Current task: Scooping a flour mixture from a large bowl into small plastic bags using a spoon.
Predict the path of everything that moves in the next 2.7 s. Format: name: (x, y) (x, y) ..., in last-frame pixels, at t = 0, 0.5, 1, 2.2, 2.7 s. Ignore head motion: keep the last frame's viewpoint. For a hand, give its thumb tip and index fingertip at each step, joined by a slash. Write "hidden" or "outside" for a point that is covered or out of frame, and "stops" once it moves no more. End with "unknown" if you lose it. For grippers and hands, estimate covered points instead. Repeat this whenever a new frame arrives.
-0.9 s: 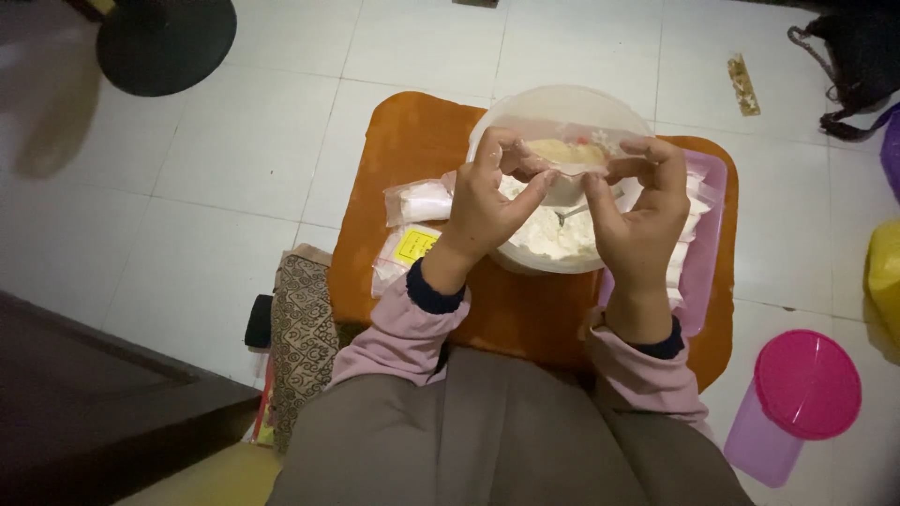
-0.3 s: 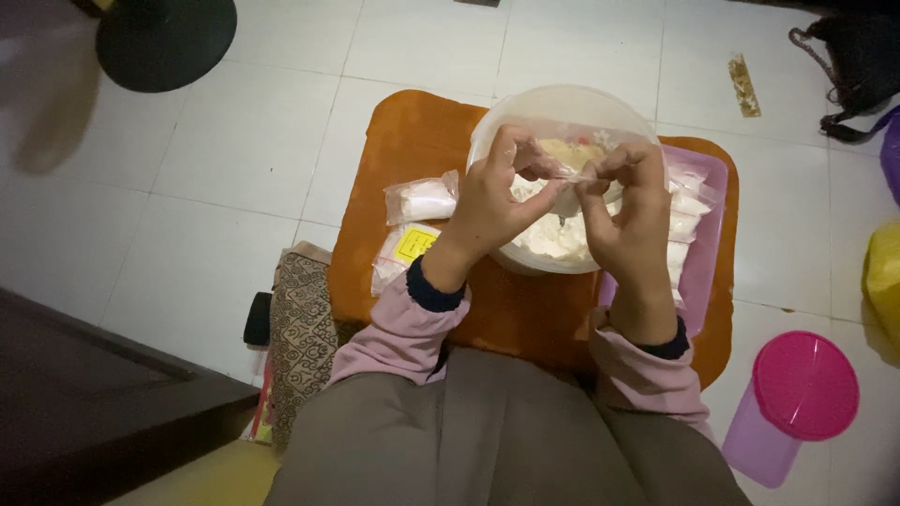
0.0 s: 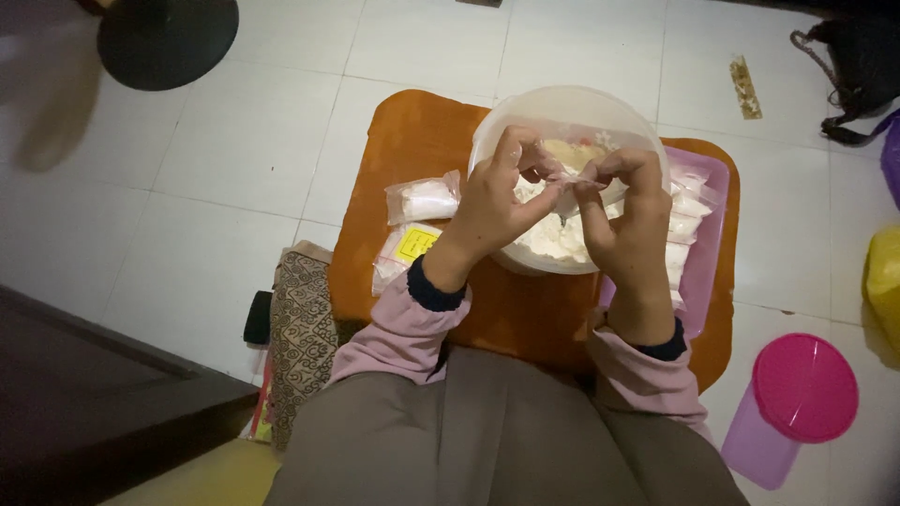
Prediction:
left hand: (563, 184)/(539, 157) (561, 185)/(536, 166) (559, 185)/(536, 167) (542, 165)/(521, 165) (543, 169)/(522, 168)
right hand: (584, 178)/(603, 173) (583, 184)/(595, 180) (580, 183)/(592, 184) (583, 177)/(593, 170) (587, 173)/(580, 177)

